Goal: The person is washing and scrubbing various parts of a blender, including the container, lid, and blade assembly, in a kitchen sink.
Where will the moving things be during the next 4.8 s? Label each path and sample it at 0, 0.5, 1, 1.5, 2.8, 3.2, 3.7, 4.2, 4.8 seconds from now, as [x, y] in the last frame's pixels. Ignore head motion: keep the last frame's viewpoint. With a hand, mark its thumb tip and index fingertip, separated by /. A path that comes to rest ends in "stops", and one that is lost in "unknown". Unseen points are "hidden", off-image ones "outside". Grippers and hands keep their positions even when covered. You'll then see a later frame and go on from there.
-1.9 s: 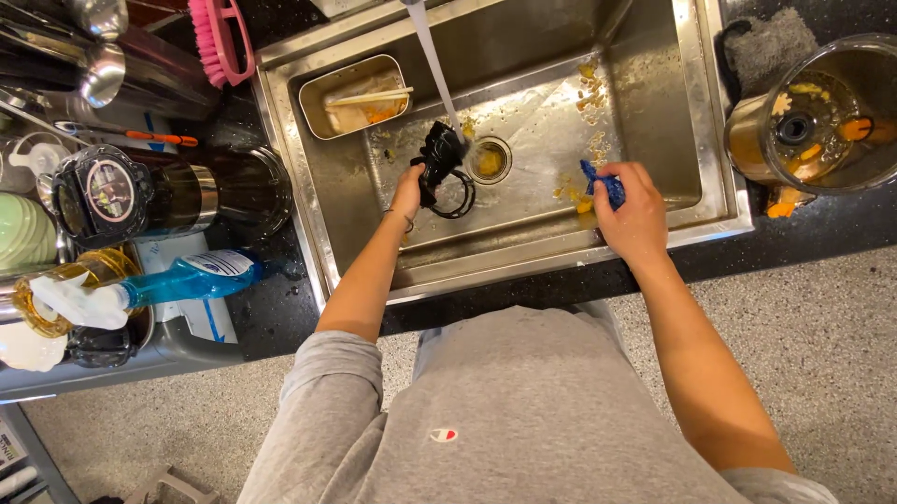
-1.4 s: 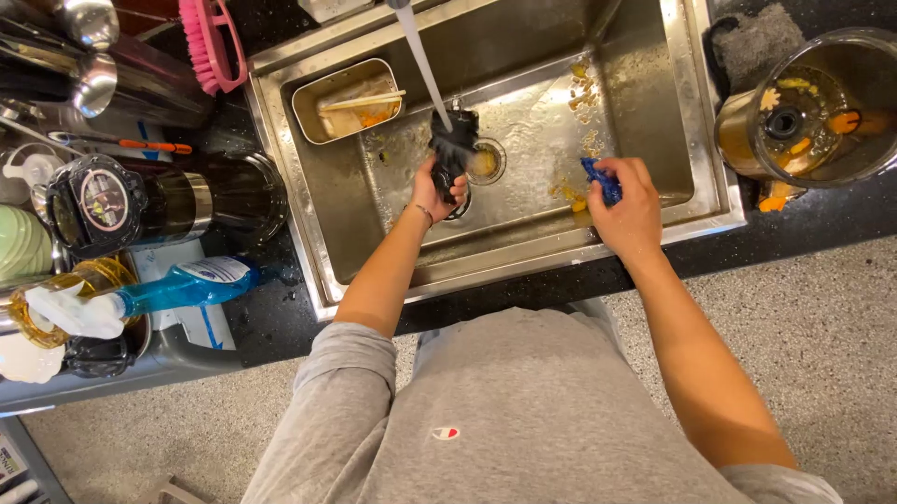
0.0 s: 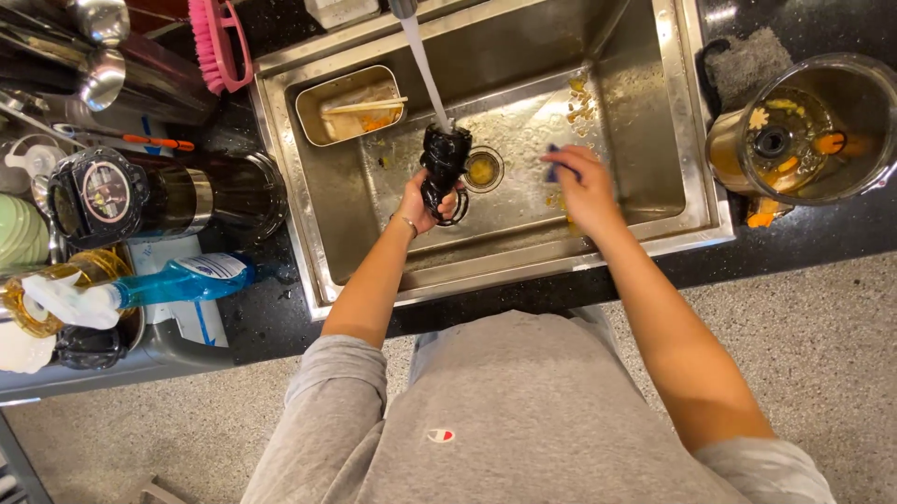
black plastic juicer auger: [444, 161] [442, 165] [435, 155] [437, 160] [451, 127] [474, 103] [510, 180] [485, 161] [500, 173]
blue scouring pad: [556, 165] [490, 163] [528, 189] [536, 190] [527, 199] [543, 193] [497, 197] [519, 148] [548, 144]
left hand: [429, 165]/[460, 185] [423, 169]/[456, 190] [420, 160]/[451, 174] [415, 159]/[448, 178] [434, 130]/[465, 139] [456, 118]/[464, 124] [489, 192]/[498, 147] [506, 165]/[497, 153] [512, 188]/[496, 159]
right hand: [559, 170]/[545, 158] [473, 140]/[473, 141] [525, 174]/[522, 185] [529, 182]/[526, 186] [510, 189]/[512, 186] [538, 182]/[534, 179] [537, 143]/[507, 165] [522, 168]/[520, 131] [555, 142]/[551, 129]

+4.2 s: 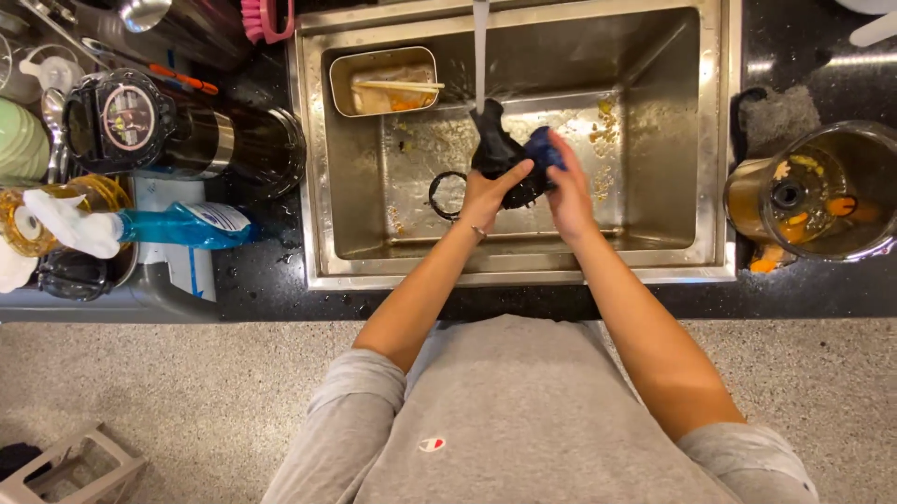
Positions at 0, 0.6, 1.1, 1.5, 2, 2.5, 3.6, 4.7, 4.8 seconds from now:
black plastic juicer auger: [507, 158] [519, 173] [537, 166] [542, 171] [544, 168] [534, 171] [526, 167] [474, 151] [476, 154]
blue scouring pad: [544, 151] [573, 153] [551, 161] [567, 161] [580, 161] [582, 161] [555, 175] [522, 190] [553, 166]
left hand: [528, 165]/[520, 153] [529, 190]/[517, 159] [553, 203]/[519, 150] [544, 206]/[520, 111] [524, 177]/[522, 161] [516, 173]/[515, 165] [526, 190]/[489, 153] [498, 154]/[470, 134] [474, 152]/[475, 138]
right hand: [543, 172]/[548, 135] [580, 153]/[577, 139] [538, 163]/[559, 154] [547, 158]/[541, 154] [566, 135]/[551, 132] [580, 134]/[560, 152] [547, 155]/[524, 154] [509, 180]/[514, 149] [525, 159]/[531, 139]

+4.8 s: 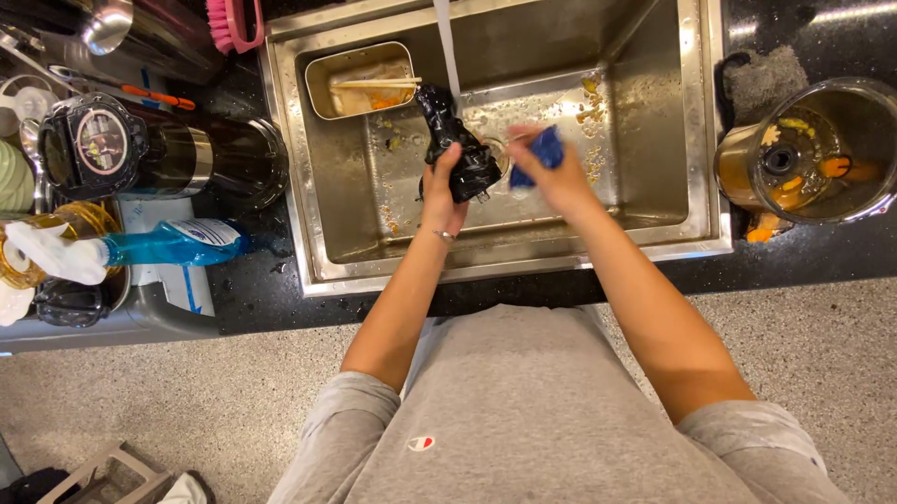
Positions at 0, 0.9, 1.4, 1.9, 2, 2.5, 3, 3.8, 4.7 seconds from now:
black plastic juicer auger: [460, 150] [480, 145] [493, 159] [508, 148] [493, 156] [501, 175] [475, 155] [476, 166] [497, 162]
blue scouring pad: [538, 155] [495, 155] [523, 144] [537, 147] [522, 151] [531, 152] [540, 152] [525, 166] [521, 121]
left hand: [457, 148]/[458, 133] [468, 138]/[500, 138] [475, 141]/[486, 118] [505, 150]/[490, 118] [507, 135]/[481, 119] [512, 172]/[519, 140] [463, 146]/[456, 120] [463, 158]/[460, 126] [493, 156]/[485, 122]
right hand: [509, 151]/[514, 130] [493, 190]/[480, 163] [535, 145]/[511, 133] [488, 197]/[512, 159] [491, 193]/[520, 143] [524, 129]/[494, 150] [564, 139]/[532, 139] [521, 172]/[523, 197] [527, 120]/[508, 133]

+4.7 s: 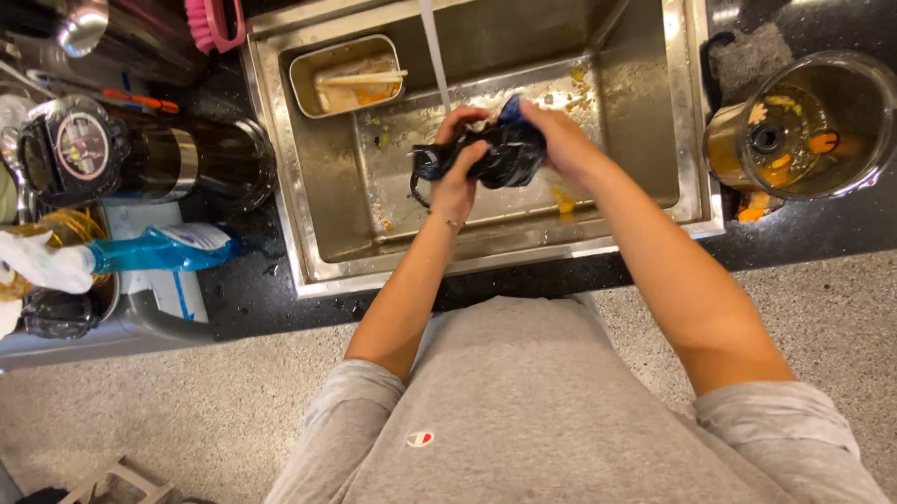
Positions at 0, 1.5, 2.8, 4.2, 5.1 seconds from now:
black plastic juicer auger: [491, 154] [443, 129] [436, 120] [464, 128] [425, 113]
blue scouring pad: [513, 112] [541, 156] [531, 166] [525, 170] [522, 174]
left hand: [486, 148]/[476, 114] [450, 113]/[443, 104] [401, 112]/[423, 103] [436, 112]/[462, 106] [387, 110]/[415, 95]
right hand: [519, 110]/[500, 125] [529, 161]/[534, 167] [520, 173]/[527, 180] [522, 177]/[526, 169] [518, 180]/[521, 175]

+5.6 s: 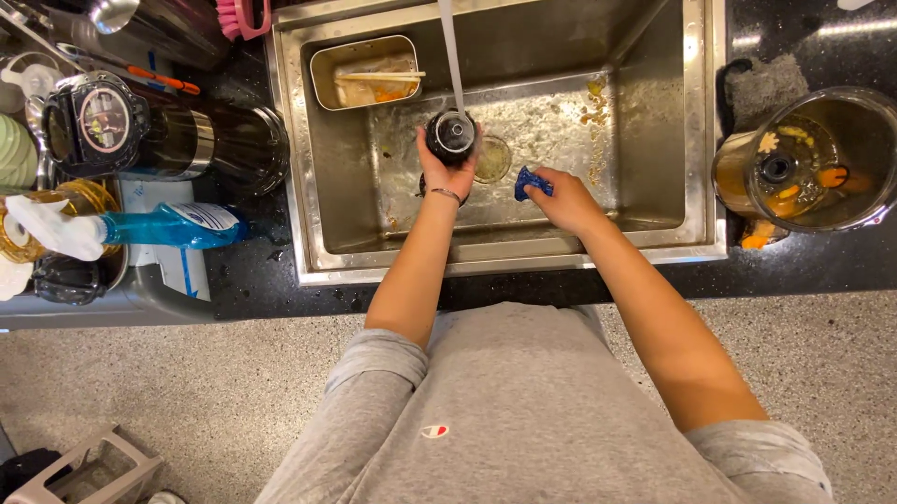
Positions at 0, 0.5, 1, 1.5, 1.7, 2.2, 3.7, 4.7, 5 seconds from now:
black plastic juicer auger: [451, 137] [474, 138] [465, 138] [493, 152] [493, 156] [502, 163] [468, 140] [455, 144] [449, 133]
blue scouring pad: [531, 183] [531, 182] [540, 174] [515, 149] [515, 151] [527, 147] [561, 184] [554, 193] [554, 183]
left hand: [417, 127]/[450, 116] [442, 126]/[471, 121] [432, 122]/[460, 121] [468, 119]/[504, 134] [473, 122]/[508, 139] [486, 132]/[513, 148] [439, 123]/[461, 123] [432, 118]/[453, 117] [426, 124]/[445, 119]
right hand: [526, 189]/[528, 187] [526, 186]/[529, 184] [539, 174]/[544, 158] [519, 152]/[512, 138] [522, 158]/[511, 140] [526, 161]/[509, 151] [550, 186]/[550, 176] [556, 177]/[546, 175] [558, 176]/[549, 174]

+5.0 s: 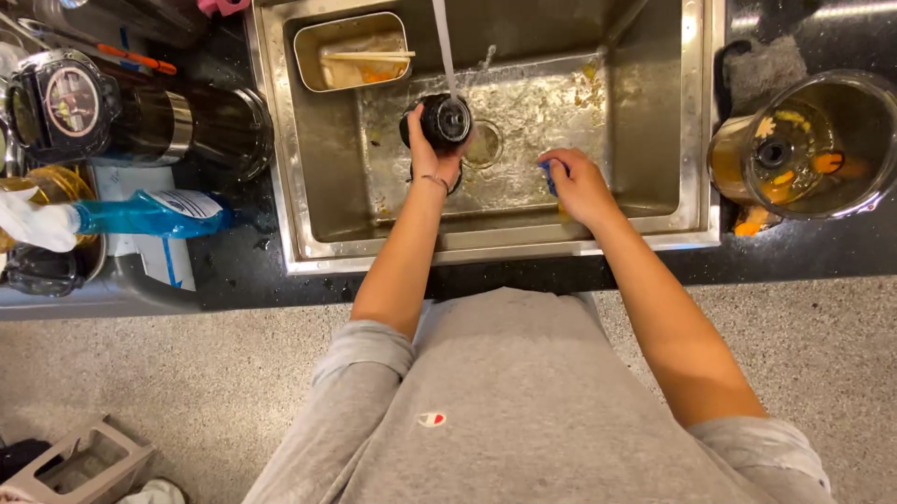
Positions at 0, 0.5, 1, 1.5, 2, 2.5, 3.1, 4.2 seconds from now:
black plastic juicer auger: [442, 122] [436, 124] [449, 120] [476, 140] [456, 134] [457, 131] [453, 129] [436, 108]
blue scouring pad: [548, 174] [547, 182] [545, 176] [498, 133] [501, 148] [503, 127] [503, 134] [543, 178]
left hand: [418, 113]/[438, 107] [402, 106]/[435, 101] [423, 101]/[447, 102] [450, 114]/[479, 116] [436, 121]/[452, 114] [435, 122]/[458, 113] [427, 117]/[450, 108] [410, 104]/[437, 93]
right hand: [552, 166]/[543, 164] [547, 168]/[539, 166] [530, 187]/[536, 166] [503, 137]/[496, 119] [493, 143]/[492, 134] [495, 131]/[491, 119] [497, 139]/[496, 128] [526, 175]/[535, 166]

